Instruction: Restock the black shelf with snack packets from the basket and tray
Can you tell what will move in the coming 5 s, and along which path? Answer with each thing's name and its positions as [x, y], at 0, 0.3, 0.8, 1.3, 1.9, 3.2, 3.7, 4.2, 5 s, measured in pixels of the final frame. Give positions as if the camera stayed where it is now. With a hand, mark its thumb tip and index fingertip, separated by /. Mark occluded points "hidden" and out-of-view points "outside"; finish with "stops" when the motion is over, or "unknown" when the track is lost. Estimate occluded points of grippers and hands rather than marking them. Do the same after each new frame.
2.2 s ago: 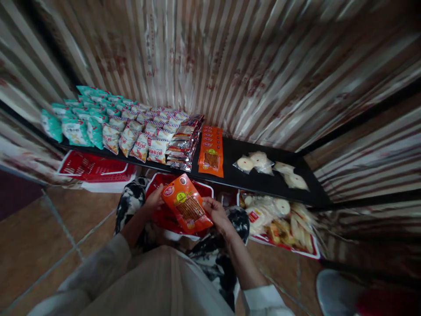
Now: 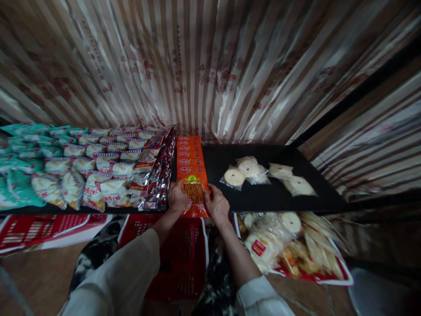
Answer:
orange snack stick packet: hidden hidden hidden hidden hidden [155, 292] [155, 288] [157, 284] [162, 276]
left hand: [181, 189]/[182, 179] [180, 188]/[182, 179] [182, 190]/[182, 179] [197, 189]/[194, 180] [197, 190]/[195, 181] unknown
right hand: [207, 191]/[208, 186] [207, 190]/[208, 185] [208, 190]/[208, 185] [208, 190]/[208, 185] [208, 190]/[207, 186] [157, 296]/[164, 295] [159, 286]/[160, 283] [142, 307]/[142, 293] [175, 269]/[172, 265]

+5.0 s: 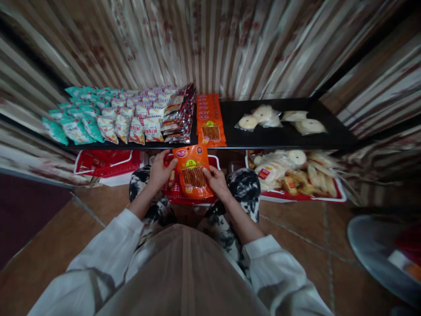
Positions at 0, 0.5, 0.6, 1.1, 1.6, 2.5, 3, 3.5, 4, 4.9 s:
orange snack stick packet: [193, 172] [207, 164] [210, 159] [215, 140] [213, 141] [214, 141] [215, 141] [215, 141] [217, 140] [219, 141]
left hand: [177, 161]/[173, 153] [198, 165]/[196, 160] [202, 159]/[200, 153] [206, 140]/[203, 133] [204, 140]/[203, 134] [206, 140]/[203, 136] [206, 139]/[204, 134] [208, 138]/[203, 141] [217, 133]/[216, 127] [218, 132]/[216, 125]
right hand: [202, 169]/[199, 171] [218, 159]/[214, 162] [222, 152]/[219, 155] [226, 133]/[230, 128] [223, 133]/[224, 130] [224, 132]/[225, 130] [224, 132]/[225, 128] [225, 132]/[225, 129] stops

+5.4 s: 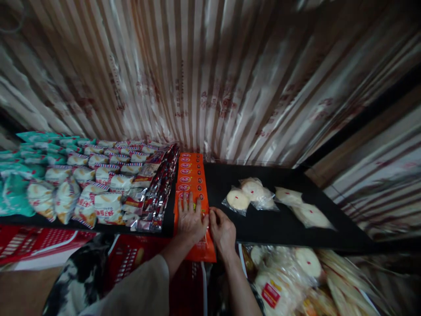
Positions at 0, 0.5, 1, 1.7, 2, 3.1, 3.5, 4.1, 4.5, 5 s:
orange snack stick packet: [196, 226] [195, 226] [193, 228] [187, 223] [185, 224] stops
left hand: [206, 214]/[200, 196] [207, 213]/[200, 197] [205, 212]/[199, 197] [198, 209]/[193, 193] [200, 208]/[193, 192] [198, 212]/[193, 197] stops
right hand: [213, 211]/[209, 208] [201, 186]/[206, 179] [198, 185]/[201, 180] [192, 179]/[196, 175] [186, 165]/[195, 159] [177, 179]/[177, 174] [174, 182]/[174, 176] [198, 175]/[199, 172] [193, 176]/[195, 172] [186, 179]/[192, 173]

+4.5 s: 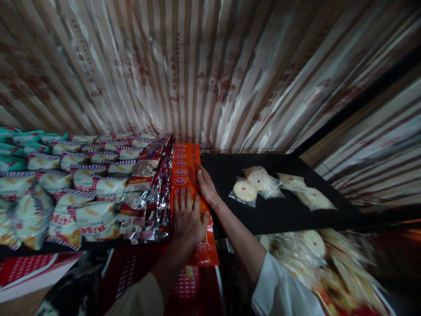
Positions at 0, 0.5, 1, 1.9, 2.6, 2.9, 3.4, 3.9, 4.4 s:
orange snack stick packet: [193, 227] [192, 229] [194, 229] [193, 237] [194, 237] [194, 236] [194, 231] stops
right hand: [198, 171]/[197, 165] [189, 175]/[194, 167] [175, 167]/[177, 159] [173, 163]/[175, 158] [175, 160]/[176, 157] [176, 160]/[176, 157] [175, 162]/[176, 156] [190, 159]/[191, 153] [189, 159]/[189, 156]

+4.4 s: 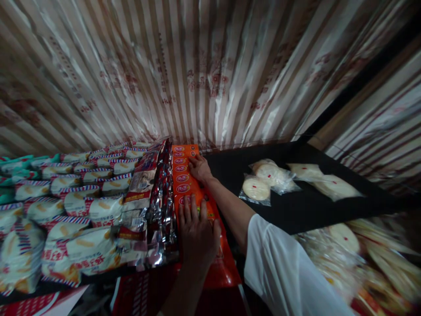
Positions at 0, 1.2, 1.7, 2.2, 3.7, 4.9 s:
round white cake in clear wrapper: [256, 190] [256, 190] [256, 190] [256, 190] [253, 188] [242, 192]
left hand: [212, 219]/[205, 201] [214, 221]/[205, 199] [212, 220]/[202, 201] [210, 221]/[202, 201] [245, 249]/[245, 233] [260, 232]/[253, 211]
right hand: [190, 163]/[189, 159] [219, 190]/[209, 185] [216, 189]/[205, 185] [215, 188]/[205, 182] [263, 189]/[257, 183] [258, 189]/[257, 177]

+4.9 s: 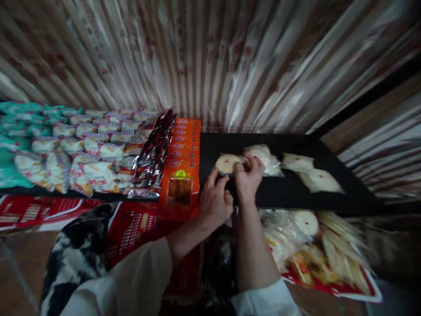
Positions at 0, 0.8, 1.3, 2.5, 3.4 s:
round white cake in clear wrapper: [228, 164] [221, 152] [218, 146] [217, 130] [212, 130]
left hand: [227, 192]/[229, 177] [223, 159]/[223, 153] [219, 153]/[220, 148] [213, 143]/[216, 131] [215, 142]/[214, 134]
right hand: [242, 163]/[246, 155] [236, 155]/[238, 148] [229, 148]/[233, 147] [221, 132]/[220, 131] [219, 127]/[222, 123]

